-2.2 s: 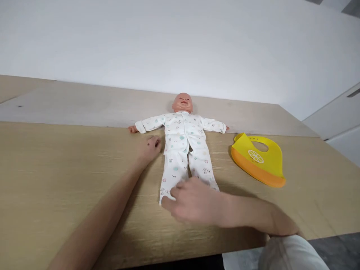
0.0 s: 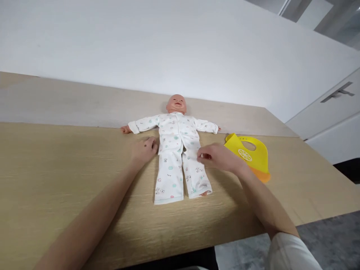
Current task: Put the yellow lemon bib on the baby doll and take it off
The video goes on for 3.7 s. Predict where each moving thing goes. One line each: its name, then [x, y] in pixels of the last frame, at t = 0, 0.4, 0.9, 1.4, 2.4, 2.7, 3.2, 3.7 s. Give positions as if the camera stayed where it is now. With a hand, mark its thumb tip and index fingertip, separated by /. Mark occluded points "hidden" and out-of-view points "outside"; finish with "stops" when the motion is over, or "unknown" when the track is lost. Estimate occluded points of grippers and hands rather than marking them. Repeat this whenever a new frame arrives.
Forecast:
yellow lemon bib: [247, 156] [247, 156] [247, 156] [247, 156] [247, 156] [246, 156] [242, 144] [214, 105]
left hand: [154, 144]/[155, 145] [154, 144]/[154, 145] [154, 144]/[155, 144] [155, 144]/[155, 144] [154, 144]/[156, 142] [153, 143]/[153, 138] [167, 122]/[167, 126] [175, 94]/[180, 94]
right hand: [198, 161]/[198, 163] [194, 156]/[201, 159] [190, 165]/[197, 169] [204, 192]/[207, 196] [265, 157]/[273, 158] [259, 153]/[262, 158] [250, 127]/[249, 127] [231, 83]/[227, 75]

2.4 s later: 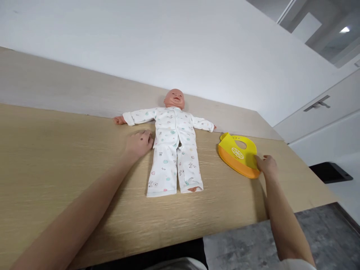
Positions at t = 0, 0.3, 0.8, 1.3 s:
yellow lemon bib: [238, 155] [238, 156] [235, 144] [213, 104]
left hand: [150, 138]/[151, 136] [149, 138]/[149, 132] [165, 116]/[165, 121] [176, 88]/[181, 89]
right hand: [255, 157]/[261, 158] [249, 153]/[252, 158] [244, 128]/[243, 128] [232, 83]/[229, 75]

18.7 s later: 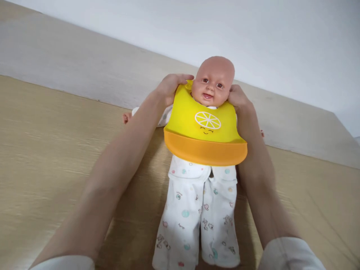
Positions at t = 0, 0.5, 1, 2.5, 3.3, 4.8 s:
left hand: [190, 83]/[198, 79] [197, 78]/[200, 80] [194, 78]/[202, 85] [181, 103]/[181, 96] [183, 171]/[169, 175] [141, 118]/[141, 106]
right hand: [216, 89]/[217, 94] [214, 88]/[216, 92] [216, 95]/[215, 96] [235, 119]/[233, 118] [240, 178]/[237, 167] [257, 139]/[261, 130]

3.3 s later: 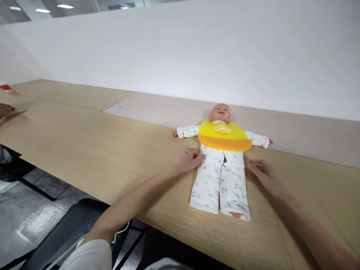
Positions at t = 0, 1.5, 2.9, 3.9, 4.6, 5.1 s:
left hand: [206, 154]/[198, 158] [181, 132]/[181, 126] [189, 138]/[192, 132] [191, 141]/[193, 142] [188, 134]/[190, 135] [205, 112]/[206, 115]
right hand: [246, 163]/[249, 162] [267, 144]/[271, 137] [256, 156]/[256, 161] [256, 158]/[258, 160] [261, 152]/[267, 160] unknown

